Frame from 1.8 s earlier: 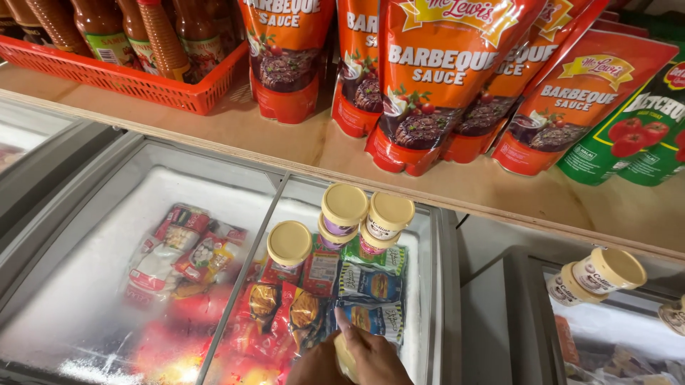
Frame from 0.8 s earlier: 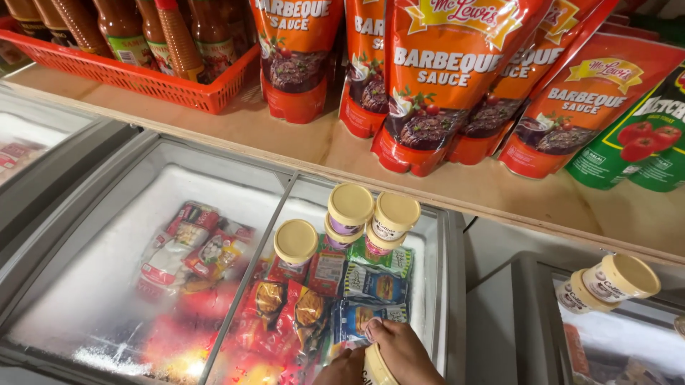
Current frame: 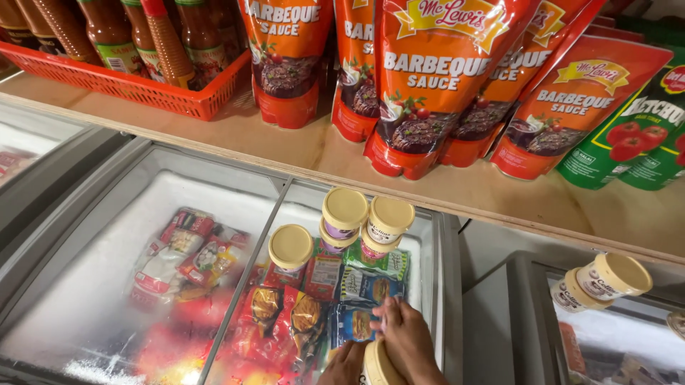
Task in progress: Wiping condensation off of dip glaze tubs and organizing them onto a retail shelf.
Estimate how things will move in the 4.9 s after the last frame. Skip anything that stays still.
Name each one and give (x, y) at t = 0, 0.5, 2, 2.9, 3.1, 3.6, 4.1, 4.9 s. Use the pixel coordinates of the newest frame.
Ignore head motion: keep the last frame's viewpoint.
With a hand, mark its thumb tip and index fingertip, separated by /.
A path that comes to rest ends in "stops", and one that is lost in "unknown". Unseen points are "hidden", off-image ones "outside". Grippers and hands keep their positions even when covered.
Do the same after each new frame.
white Collins glaze tub with cream lid: (376, 367) (352, 334) (372, 332) (397, 339) (411, 337) (383, 275) (416, 135) outside
small mauve wiping cloth: (375, 335) (380, 334) (405, 341) (426, 309) (413, 301) (410, 313) (500, 178) outside
left hand: (366, 365)/(368, 338) (359, 351)/(344, 321) (378, 352)/(382, 312) (406, 358)/(408, 302) (409, 350)/(411, 303) (416, 292)/(395, 257) (459, 175)/(424, 69) outside
right hand: (383, 300)/(373, 314) (373, 321)/(368, 309) (419, 307)/(397, 301) (426, 292)/(406, 295) (415, 298)/(401, 299) (431, 290)/(419, 287) (491, 156)/(493, 130) outside

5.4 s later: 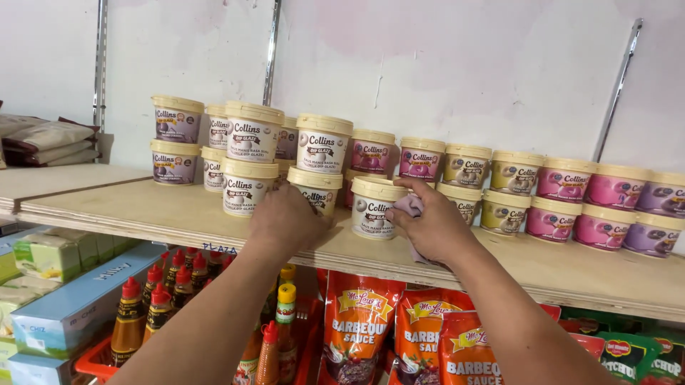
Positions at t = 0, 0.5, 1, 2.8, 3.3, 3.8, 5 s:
white Collins glaze tub with cream lid: (377, 209) (371, 205) (374, 206) (368, 195) hidden hidden hidden
small mauve wiping cloth: (412, 214) (403, 209) (404, 207) outside outside hidden outside
left hand: (332, 222)/(291, 200) (324, 220)/(295, 214) (323, 221)/(295, 214) outside unknown
right hand: (386, 215)/(396, 183) (382, 212)/(391, 182) (381, 204)/(390, 184) outside outside unknown

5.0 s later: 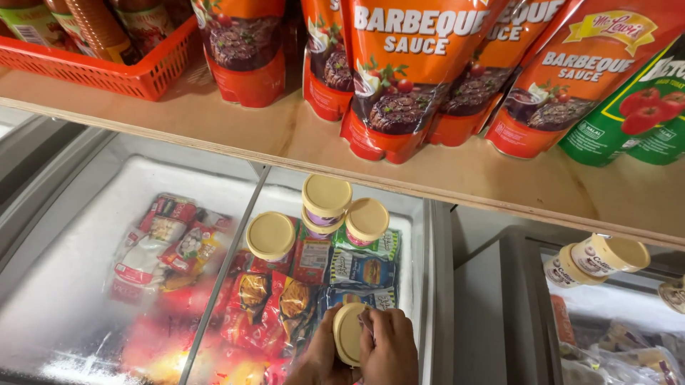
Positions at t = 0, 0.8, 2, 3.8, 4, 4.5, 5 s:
white Collins glaze tub with cream lid: (351, 334) (342, 304) (354, 305) (337, 286) (342, 289) (369, 310) (361, 314)
small mauve wiping cloth: (366, 320) (365, 319) (373, 300) (355, 326) (345, 321) hidden hidden
left hand: (336, 304)/(369, 313) (323, 274)/(351, 280) (334, 281)/(366, 285) (308, 271)/(344, 269) (317, 269)/(354, 279) (337, 284)/(362, 304) (328, 269)/(353, 285)
right hand: (363, 325)/(372, 309) (361, 322)/(361, 308) (384, 304)/(384, 281) (357, 342)/(379, 322) (359, 326)/(384, 284) (367, 339)/(375, 283) (354, 319)/(365, 287)

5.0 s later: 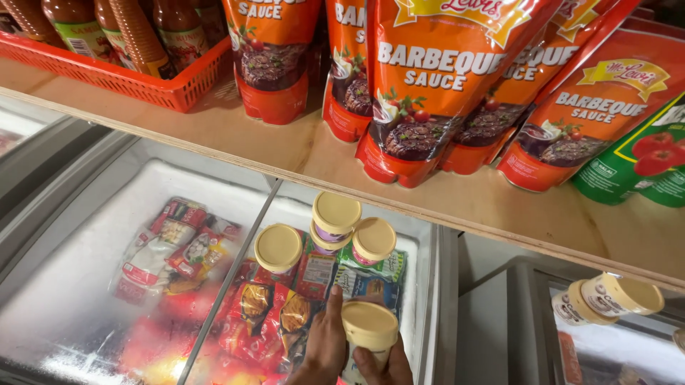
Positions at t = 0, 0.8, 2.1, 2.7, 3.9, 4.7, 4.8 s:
white Collins glaze tub with cream lid: (367, 338) (368, 344) hidden hidden outside hidden hidden
small mauve wiping cloth: hidden (382, 302) outside outside outside outside outside
right hand: (360, 343)/(373, 309) (375, 335)/(373, 319) unknown

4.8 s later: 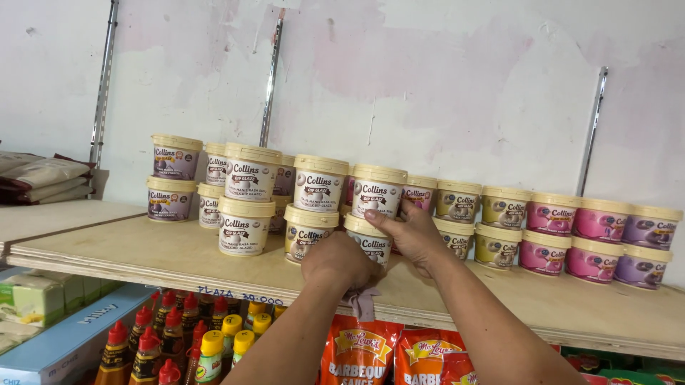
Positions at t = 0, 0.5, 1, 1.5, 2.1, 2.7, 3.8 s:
right hand: (367, 214)/(374, 201) (372, 211)/(382, 198) (374, 210)/(381, 197) (373, 210)/(378, 199) (373, 212)/(375, 202) (375, 212)/(374, 202) (373, 264)/(396, 238)

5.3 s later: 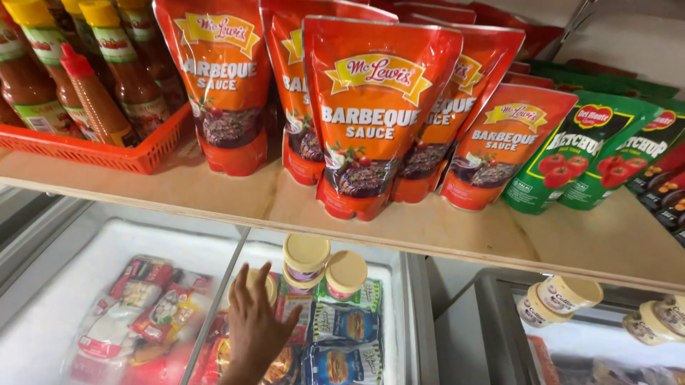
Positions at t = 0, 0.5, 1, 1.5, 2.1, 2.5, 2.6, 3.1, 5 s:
purple Collins glaze tub with cream lid: (305, 257) (314, 312) outside outside outside outside outside outside outside
left hand: (299, 311)/(266, 264) (331, 335)/(301, 283) outside outside outside outside outside outside outside

